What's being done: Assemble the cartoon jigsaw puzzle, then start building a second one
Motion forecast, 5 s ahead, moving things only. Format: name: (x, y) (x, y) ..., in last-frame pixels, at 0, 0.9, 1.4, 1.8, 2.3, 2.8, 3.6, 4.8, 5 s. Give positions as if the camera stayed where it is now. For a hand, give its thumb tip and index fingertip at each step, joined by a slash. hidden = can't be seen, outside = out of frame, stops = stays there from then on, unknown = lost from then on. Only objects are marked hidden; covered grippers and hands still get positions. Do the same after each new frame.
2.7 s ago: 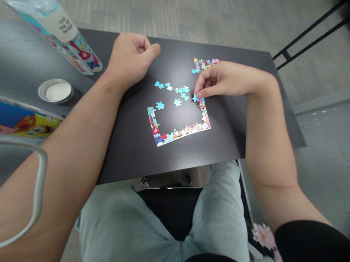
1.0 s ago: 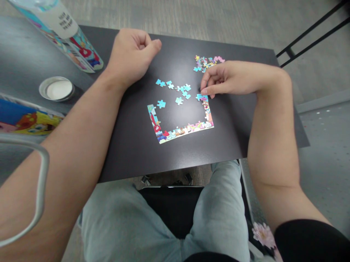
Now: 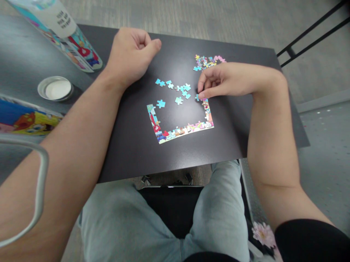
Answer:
right hand: (196, 107)/(201, 97) (197, 108)/(203, 96) (195, 106)/(204, 95) (199, 106)/(205, 96) (197, 105)/(205, 96) (182, 97)/(184, 92) (167, 97)/(160, 98) (169, 93)/(188, 90) (189, 73)/(202, 71)

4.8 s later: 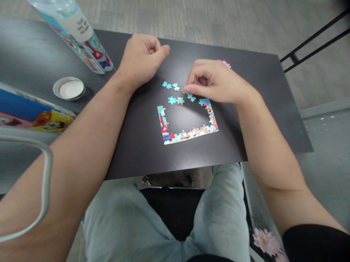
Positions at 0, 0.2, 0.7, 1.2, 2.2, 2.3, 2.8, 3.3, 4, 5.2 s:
turquoise and white puzzle piece: (176, 87) (176, 87) (176, 87) (176, 87) (176, 87) (176, 87) (176, 81) (167, 109) stops
right hand: (176, 95)/(194, 93) (195, 77)/(208, 75) (186, 96)/(191, 89) (186, 99)/(192, 93) (172, 97)/(176, 78) (168, 99)/(172, 82) (173, 86)/(176, 83) (163, 111)/(168, 107) (163, 116)/(169, 108) (182, 73)/(192, 75)

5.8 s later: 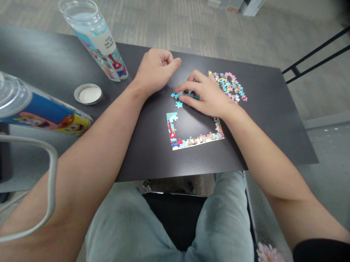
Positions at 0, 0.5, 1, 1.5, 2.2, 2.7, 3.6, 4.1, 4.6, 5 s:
turquoise and white puzzle piece: (197, 97) (197, 96) (196, 98) (197, 95) (196, 96) (195, 96) (179, 116) (177, 113) stops
right hand: (181, 98)/(174, 94) (195, 100)/(198, 96) (195, 102)/(196, 98) (196, 99)/(197, 94) (193, 102)/(199, 96) (193, 103)/(199, 97) (178, 116)/(178, 111) (173, 113)/(174, 104) (174, 118)/(176, 111) (175, 118)/(176, 113)

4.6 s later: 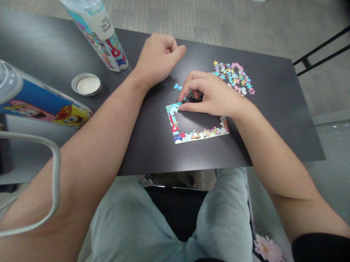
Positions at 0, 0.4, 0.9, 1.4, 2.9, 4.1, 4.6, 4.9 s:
turquoise and white puzzle piece: (192, 88) (192, 88) (192, 88) (192, 88) (192, 87) (199, 92) (195, 102) (187, 106)
right hand: (176, 111)/(179, 105) (178, 111)/(178, 106) (178, 114)/(181, 108) (191, 90)/(196, 89) (190, 95)/(195, 89) (194, 97)/(199, 91) (192, 114)/(196, 103) (186, 116)/(190, 106)

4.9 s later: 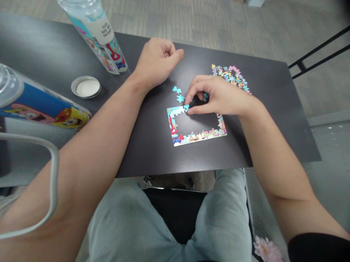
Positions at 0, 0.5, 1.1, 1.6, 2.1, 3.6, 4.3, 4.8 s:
turquoise edge puzzle piece: (177, 90) (177, 90) (177, 90) (177, 90) (176, 90) (196, 87) stops
right hand: (185, 118)/(188, 108) (183, 118)/(186, 108) (188, 94)/(192, 91) (202, 103)/(209, 97) (186, 92)/(172, 87) (201, 84)/(209, 83) (196, 103)/(204, 94) (183, 105)/(195, 100)

